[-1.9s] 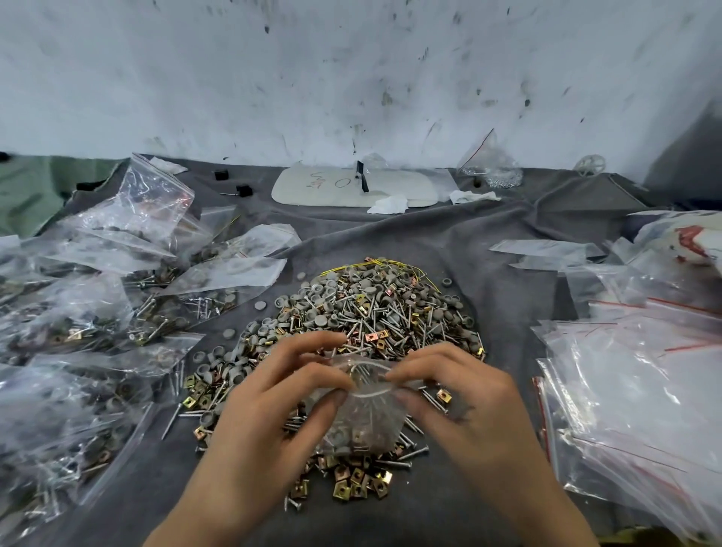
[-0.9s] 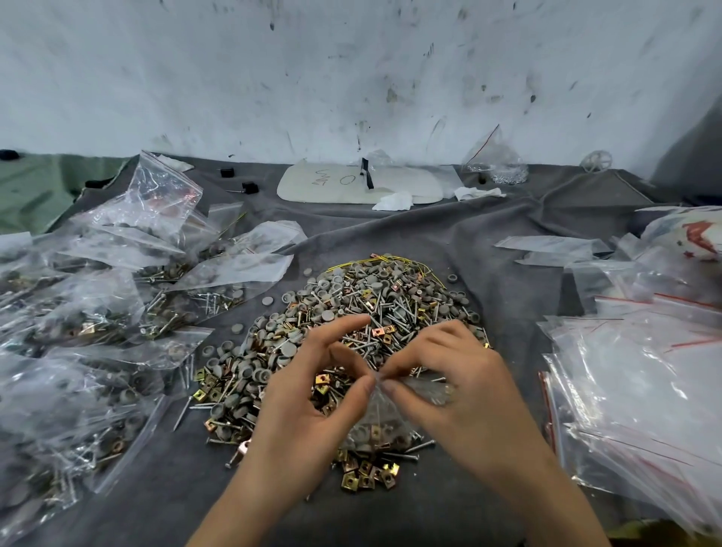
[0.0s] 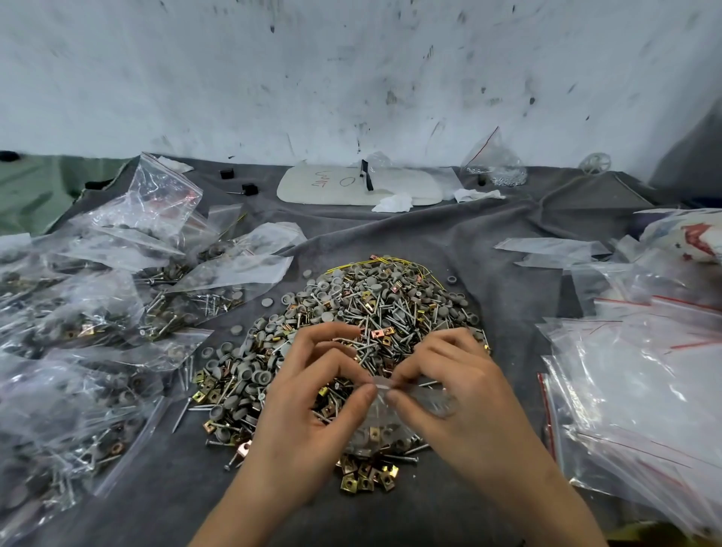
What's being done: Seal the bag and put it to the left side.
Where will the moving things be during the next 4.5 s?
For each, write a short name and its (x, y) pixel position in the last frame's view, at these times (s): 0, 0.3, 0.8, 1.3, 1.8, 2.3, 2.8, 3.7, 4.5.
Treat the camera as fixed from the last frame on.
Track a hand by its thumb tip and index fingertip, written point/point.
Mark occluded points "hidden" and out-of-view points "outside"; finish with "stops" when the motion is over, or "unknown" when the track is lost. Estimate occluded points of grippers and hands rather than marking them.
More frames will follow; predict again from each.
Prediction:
filled clear zip bag: (384, 417) (381, 419) (382, 420) (379, 421) (381, 420) (383, 420) (327, 345) (210, 338) (210, 338)
left hand: (380, 382)/(374, 387) (375, 385)/(367, 393) (381, 389)/(383, 386) (375, 390)/(375, 398) (378, 389)/(382, 389) (376, 387)/(393, 367) (303, 325)/(333, 342) (414, 357)/(412, 317) (401, 334)/(415, 312)
right hand: (382, 389)/(391, 386) (388, 388)/(398, 383) (390, 392)/(406, 396) (402, 401)/(413, 399) (409, 405)/(419, 403) (422, 390)/(411, 385) (444, 358)/(449, 326) (447, 389)/(443, 375) (558, 419)/(570, 408)

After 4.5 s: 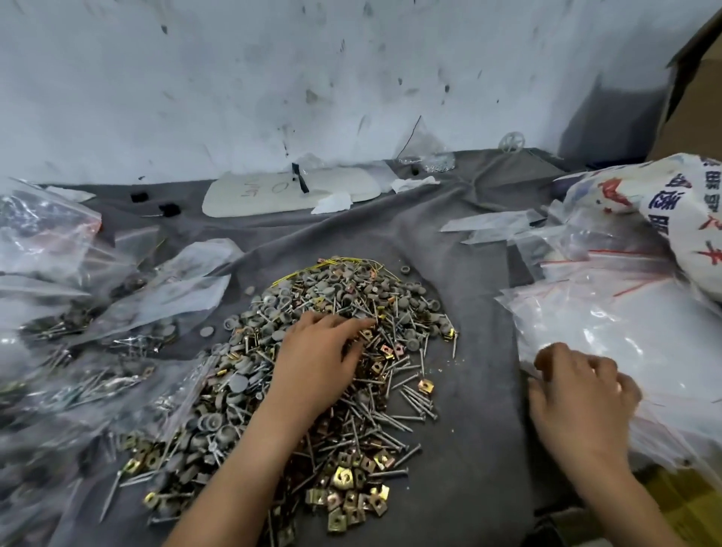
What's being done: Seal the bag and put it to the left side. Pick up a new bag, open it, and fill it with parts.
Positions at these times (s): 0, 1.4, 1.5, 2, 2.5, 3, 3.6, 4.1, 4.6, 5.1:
clear zip bag with red stripe: hidden (494, 274) (473, 309) (421, 313) (420, 317) (412, 356) (429, 330) (422, 330) (479, 400) (399, 445)
left hand: (364, 335)/(374, 308) (367, 319)/(369, 311) (389, 322)/(389, 311) (420, 352)/(415, 301) (425, 356)/(421, 294) (410, 349)/(413, 328) (419, 357)/(427, 313) (396, 343)/(411, 340) (422, 349)/(411, 371) (373, 396)/(367, 400)
right hand: (534, 387)/(543, 373) (524, 255)/(536, 226) (474, 289)/(480, 271) (407, 334)/(414, 323) (420, 328)/(431, 326) (410, 347)/(404, 347) (408, 343)/(415, 351) (436, 338)/(441, 295) (487, 293)/(498, 315) (414, 420)/(434, 409)

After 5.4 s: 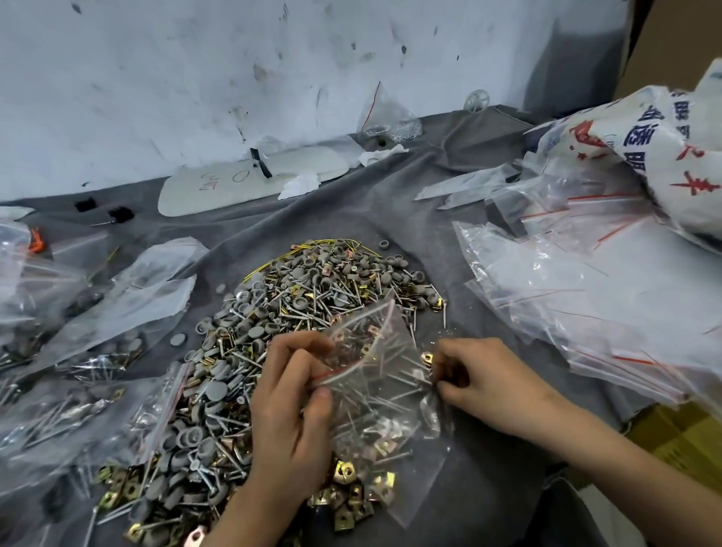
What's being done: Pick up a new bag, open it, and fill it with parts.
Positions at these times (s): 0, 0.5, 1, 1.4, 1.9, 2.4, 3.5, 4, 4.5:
clear zip bag with red stripe: (386, 412) (389, 437) (393, 429) (407, 437) (379, 399) (377, 396) (383, 388) stops
left hand: (326, 379)/(332, 386) (329, 376)/(345, 376) (332, 374)/(351, 368) (347, 389)/(362, 381) (319, 365)/(336, 354) (313, 363)/(333, 353) (316, 361)/(331, 352) (313, 357)/(330, 346) (320, 356)/(335, 352)
right hand: (435, 382)/(432, 379) (409, 375)/(420, 370) (437, 349)/(439, 349) (389, 338)/(387, 332) (417, 357)/(424, 354) (455, 350)/(428, 320) (418, 290)/(419, 290) (447, 339)/(443, 335) (441, 356)/(438, 351)

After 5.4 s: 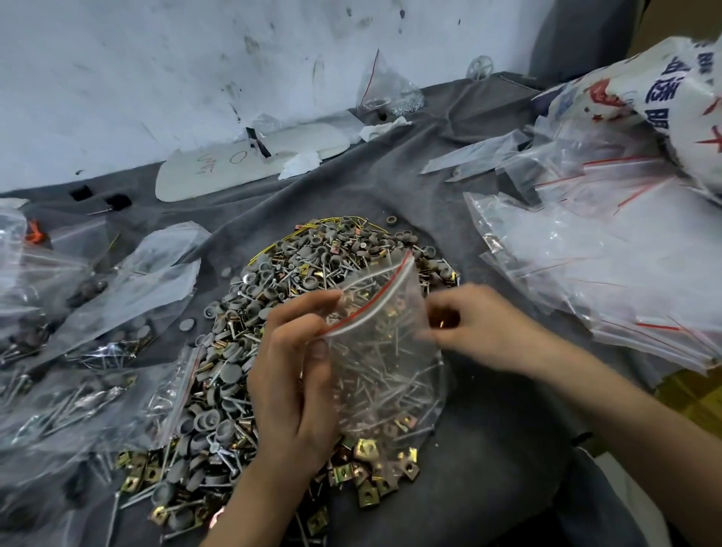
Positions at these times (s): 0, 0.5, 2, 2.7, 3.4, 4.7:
clear zip bag with red stripe: (386, 355) (375, 361) (376, 360) (374, 357) (387, 372) (376, 362)
silver screw: hidden hidden (442, 358) (448, 316) hidden hidden
left hand: (315, 326)/(329, 327) (298, 329)/(312, 314) (302, 328)/(317, 318) (300, 326)/(313, 314) (316, 329)/(331, 314) (308, 323)/(324, 318)
right hand: (410, 336)/(414, 333) (423, 348)/(426, 339) (403, 240)/(380, 225) (454, 322)/(457, 318) (384, 249)/(361, 241) (342, 230)/(334, 213)

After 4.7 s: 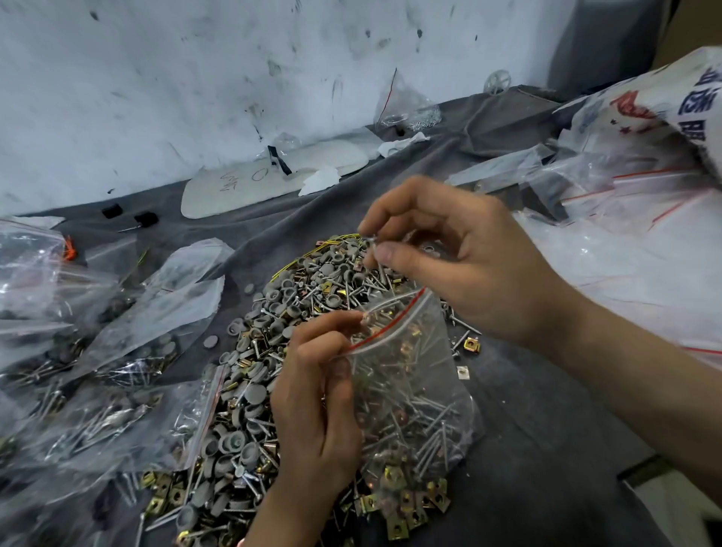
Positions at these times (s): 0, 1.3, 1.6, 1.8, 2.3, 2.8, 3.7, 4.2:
silver screw: hidden (431, 319) (424, 260) (402, 232) hidden hidden hidden hidden
square brass clip: (472, 345) (472, 345) (472, 345) (472, 345) (472, 345) (472, 345) (481, 344) (482, 328)
left hand: (338, 347)/(354, 343) (333, 350)/(348, 335) (333, 349)/(351, 336) (337, 350)/(353, 335) (337, 350)/(354, 334) (331, 353)/(346, 334) (334, 347)/(340, 330) (334, 345)/(338, 328)
right hand: (373, 253)/(365, 236) (426, 308)/(433, 294) (424, 246)/(433, 235) (403, 211)/(412, 201) (376, 265)/(378, 256) (440, 360)/(436, 350) (462, 351)/(457, 334) (468, 336)/(471, 322)

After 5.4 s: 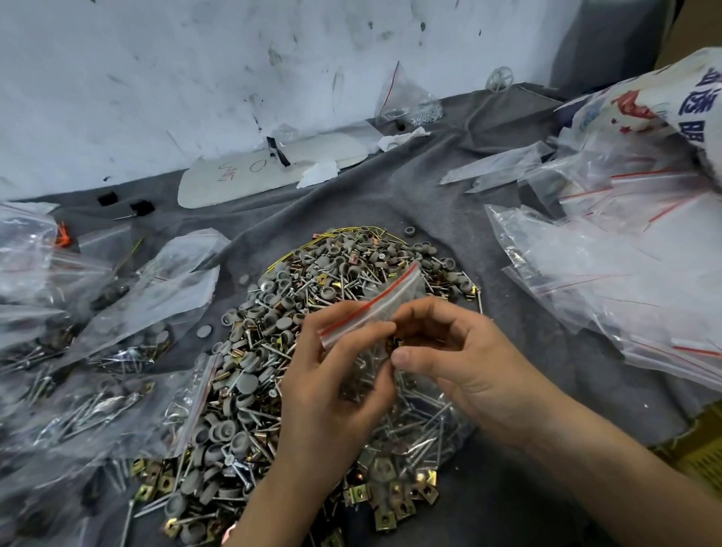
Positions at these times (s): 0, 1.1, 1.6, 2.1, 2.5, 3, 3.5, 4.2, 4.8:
clear zip bag with red stripe: (408, 400) (423, 426) (429, 444) (435, 451) (429, 452) (423, 452) (431, 460) (433, 460) (423, 457)
square brass clip: (394, 344) (398, 358) (401, 363) (405, 368) (394, 361) (395, 369) (391, 367) (385, 364) (382, 356)
left hand: (387, 357)/(386, 315) (400, 363)/(390, 337) (404, 374)/(396, 348) (411, 370)/(403, 357) (410, 367)/(389, 356) (396, 356)/(393, 365) (409, 365)/(401, 372) (400, 355)/(389, 369) (392, 351)/(393, 353)
right hand: (397, 370)/(389, 325) (406, 360)/(393, 343) (407, 370)/(406, 355) (407, 372)/(411, 359) (401, 381)/(394, 354) (395, 393)/(394, 352) (394, 389)/(418, 358) (387, 385)/(392, 359) (383, 370)/(380, 348)

